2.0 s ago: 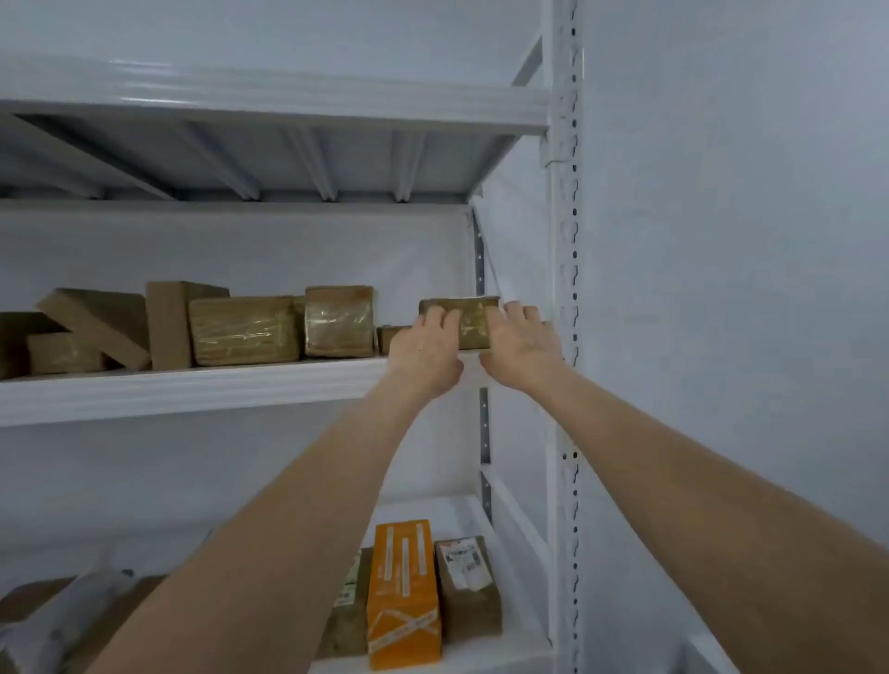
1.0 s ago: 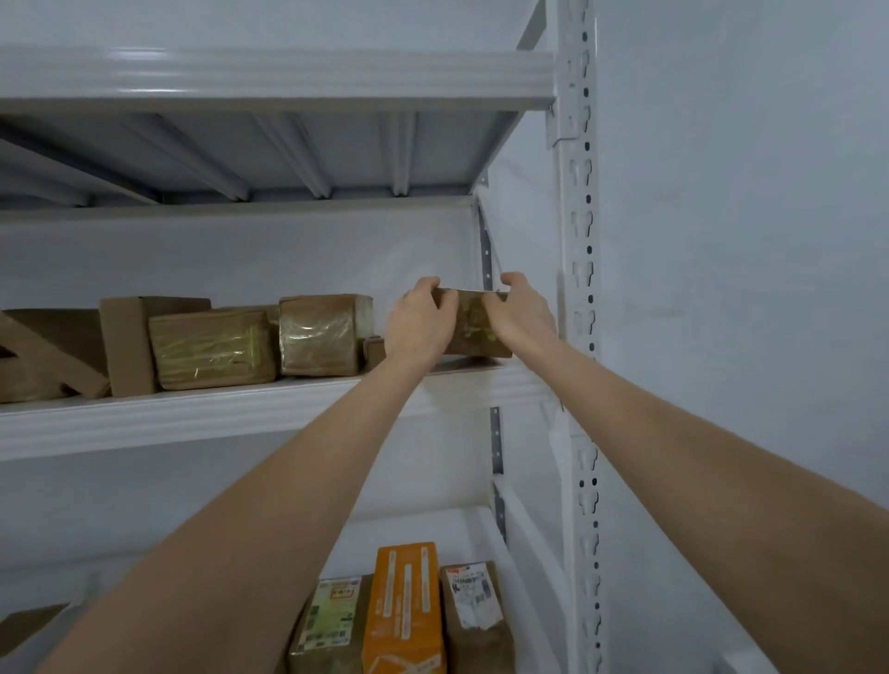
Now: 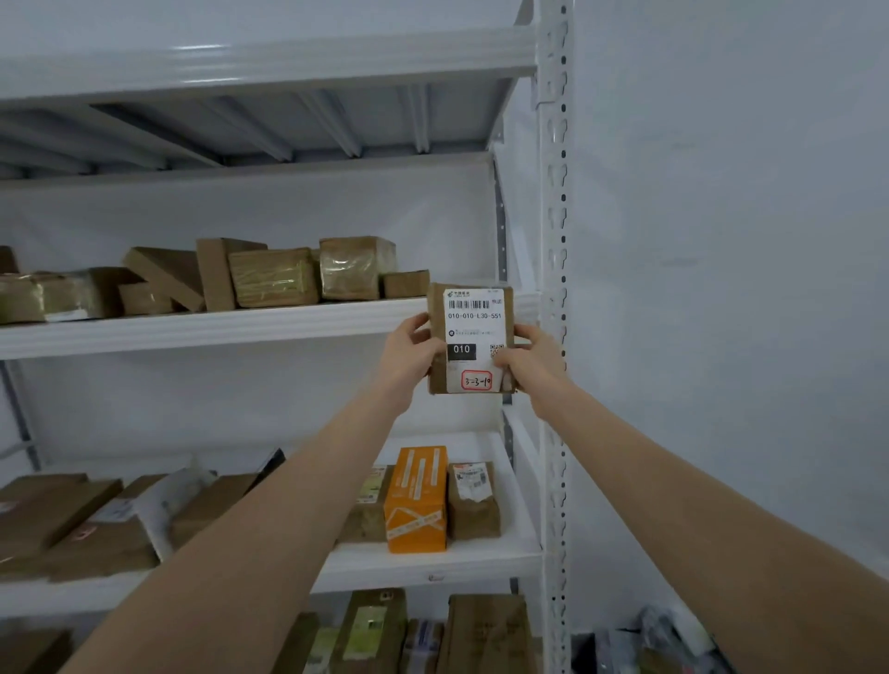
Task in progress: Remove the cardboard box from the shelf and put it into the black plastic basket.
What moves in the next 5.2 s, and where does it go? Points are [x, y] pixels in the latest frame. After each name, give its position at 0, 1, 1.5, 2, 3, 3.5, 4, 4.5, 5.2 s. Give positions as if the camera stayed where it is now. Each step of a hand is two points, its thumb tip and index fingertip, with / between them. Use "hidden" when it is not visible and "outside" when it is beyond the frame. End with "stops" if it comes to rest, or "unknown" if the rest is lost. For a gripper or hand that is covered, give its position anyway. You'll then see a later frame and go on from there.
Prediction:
small taped cardboard box with white label: [471, 339] [471, 259] [465, 270] [488, 267] stops
small flat cardboard box with barcode label: [406, 285] [406, 285] [406, 285] [406, 285] [401, 274] [405, 282] [400, 265] [395, 253] [402, 281]
left hand: [446, 345]/[429, 318] [449, 249]/[456, 240] [382, 246]/[388, 213] [363, 257]/[374, 230] [381, 280]/[391, 265] [394, 287]/[384, 280] [384, 306]/[383, 278] [381, 290]/[384, 263] [327, 251]/[328, 225]
right hand: [497, 359]/[507, 328] [480, 261]/[484, 233] [463, 263]/[459, 239] [399, 274]/[393, 250] [419, 278]/[411, 270] [421, 276]/[434, 268] [421, 301]/[437, 270] [422, 281]/[424, 260] [406, 278]/[418, 275]

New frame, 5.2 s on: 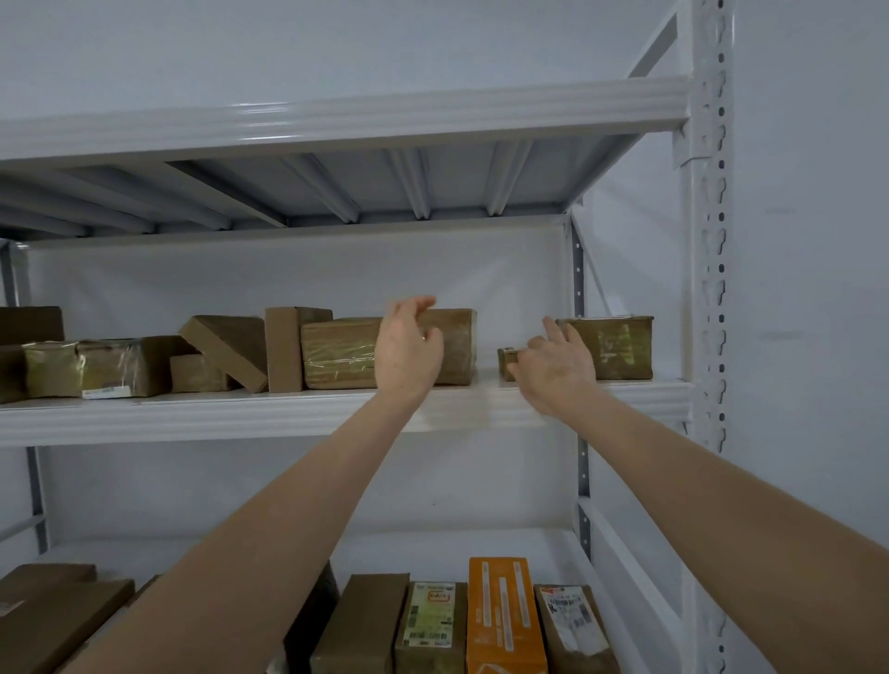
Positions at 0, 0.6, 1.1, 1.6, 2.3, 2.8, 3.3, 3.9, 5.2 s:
small flat cardboard box with barcode label: [514, 366] [537, 362] stops
long cardboard box with red-stamped label: [450, 346] [437, 348] [447, 365] [475, 483] [381, 583] outside outside outside outside
left hand: [427, 328]/[428, 296] [414, 307]/[401, 294] [403, 335]/[406, 355] [428, 491]/[419, 468] [369, 596]/[359, 545] outside outside outside outside
right hand: [513, 360]/[522, 354] [480, 304]/[474, 320] [466, 330]/[485, 356] [461, 495]/[492, 454] [418, 587]/[444, 546] outside outside outside outside

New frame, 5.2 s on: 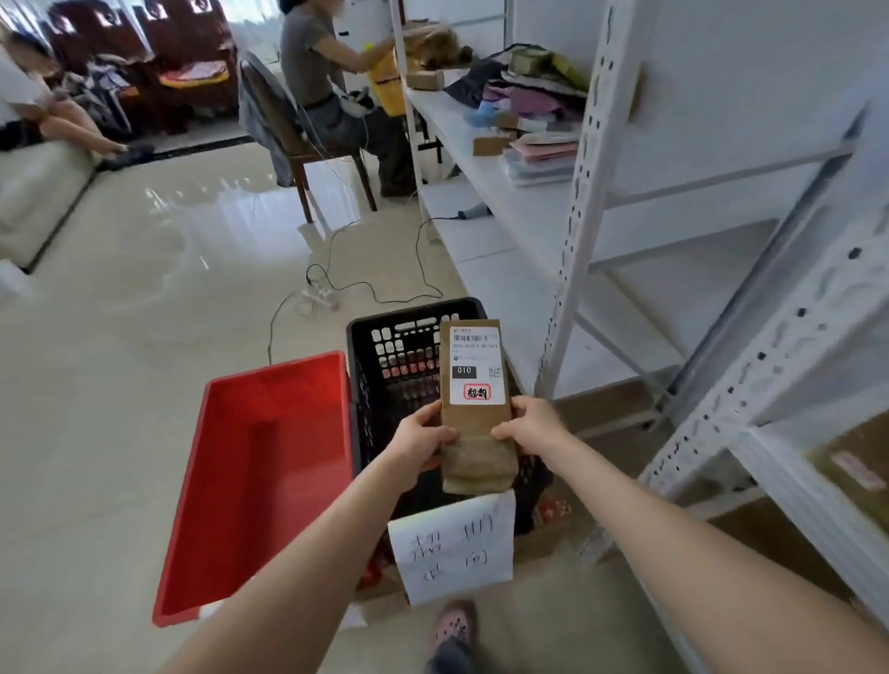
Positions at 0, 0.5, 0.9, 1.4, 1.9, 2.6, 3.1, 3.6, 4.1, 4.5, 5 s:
long cardboard box with red-stamped label: [475, 404] [449, 403] [455, 399] [466, 392] [460, 378] stops
left hand: [455, 433]/[447, 401] [427, 414]/[427, 394] [444, 409]/[446, 389] [443, 405]/[442, 395] [441, 403]/[437, 380] [540, 431]/[568, 406] outside unknown
right hand: [490, 434]/[493, 409] [459, 402]/[460, 396] [453, 421]/[454, 399] [467, 427]/[455, 390] [479, 418]/[469, 375] [601, 482]/[630, 429] outside unknown

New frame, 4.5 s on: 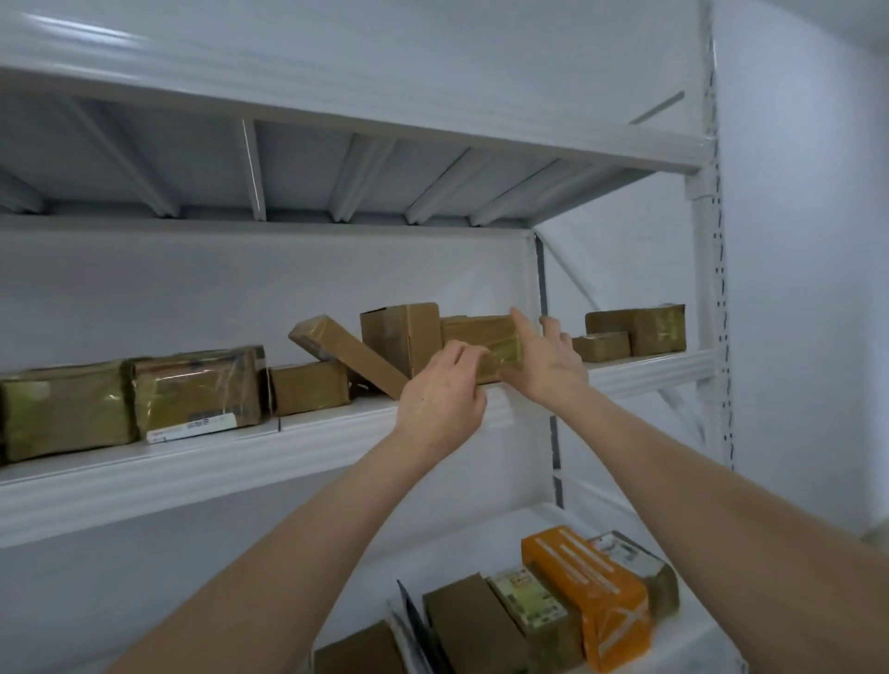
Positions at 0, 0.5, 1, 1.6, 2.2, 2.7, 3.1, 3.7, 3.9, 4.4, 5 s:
wide cardboard box wrapped in yellow tape: [483, 346] [516, 338] [549, 299] [603, 320] [653, 474] [634, 571] outside [561, 671] outside outside hidden
left hand: [473, 379]/[484, 344] [511, 348]/[494, 306] [528, 311]/[469, 312] [529, 375]/[544, 355] [582, 441]/[553, 434] [561, 533]/[497, 503] [574, 644]/[535, 550] outside outside outside unknown
right hand: [497, 369]/[513, 307] [530, 351]/[528, 311] [578, 321]/[583, 320] [632, 362]/[623, 349] [662, 449]/[633, 455] [644, 566]/[619, 518] [631, 636]/[576, 566] outside outside outside unknown

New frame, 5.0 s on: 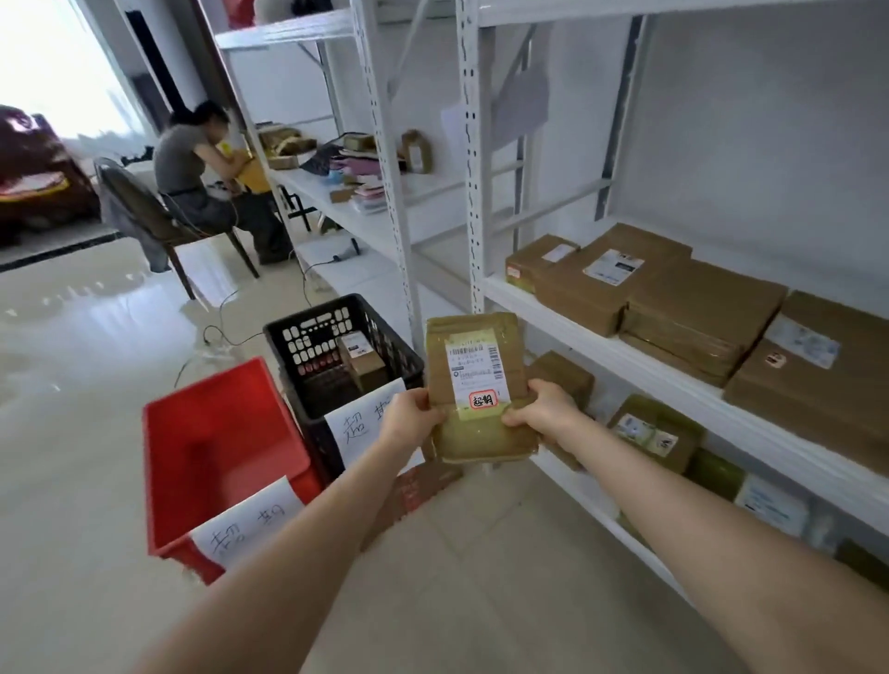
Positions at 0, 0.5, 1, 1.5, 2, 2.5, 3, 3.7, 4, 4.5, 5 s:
wide cardboard box wrapped in yellow tape: [479, 386] [386, 331] [328, 322] [317, 339] [326, 362] [328, 369] [322, 344] [325, 358] [325, 358] hidden hidden
left hand: [442, 413]/[446, 399] [375, 351]/[367, 340] [336, 338]/[315, 325] [327, 358]/[314, 355] [331, 387]/[333, 373] [339, 392]/[340, 369] [340, 371]/[339, 350] [410, 336]/[425, 321] [485, 345]/[510, 331] [829, 459]/outside unknown
right hand: [498, 421]/[508, 394] [403, 344]/[415, 334] [339, 337]/[352, 329] [329, 361]/[335, 352] [350, 375]/[345, 367] [371, 381]/[360, 363] [366, 360]/[360, 343] [439, 340]/[450, 320] [526, 365]/[545, 342] outside unknown

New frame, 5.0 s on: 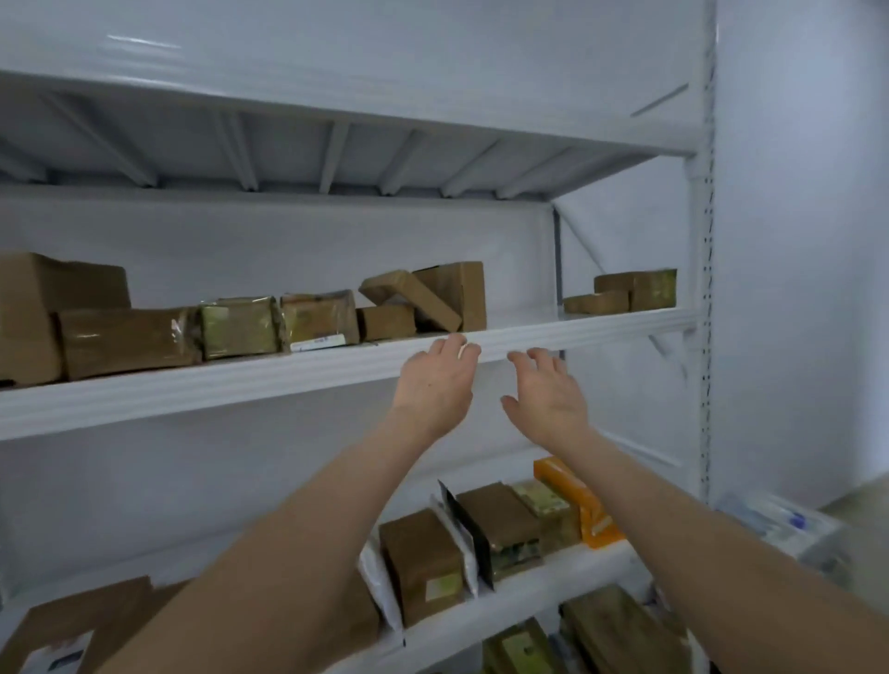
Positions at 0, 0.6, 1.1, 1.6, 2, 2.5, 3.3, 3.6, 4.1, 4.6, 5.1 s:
flat brown mailer box with red-stamped label: [458, 293] [458, 293] [474, 296] [455, 297] [509, 284] [539, 299] [523, 434] [517, 447] [518, 476] [507, 511] [400, 639]
left hand: [459, 372]/[472, 340] [433, 270]/[436, 244] [477, 281]/[462, 258] [449, 285]/[440, 258] [512, 259]/[508, 294] [540, 332]/[539, 329] [519, 415]/[496, 411] [519, 455]/[505, 463] [524, 495]/[507, 483] [519, 540]/[490, 518] outside/[372, 668]
right hand: [503, 392]/[513, 349] [454, 279]/[491, 262] [488, 283]/[504, 267] [461, 289]/[476, 279] [528, 311]/[534, 282] [581, 330]/[583, 317] [575, 412]/[566, 391] [562, 456]/[557, 467] [564, 493]/[548, 466] [555, 521]/[539, 498] [458, 637]/[431, 603]

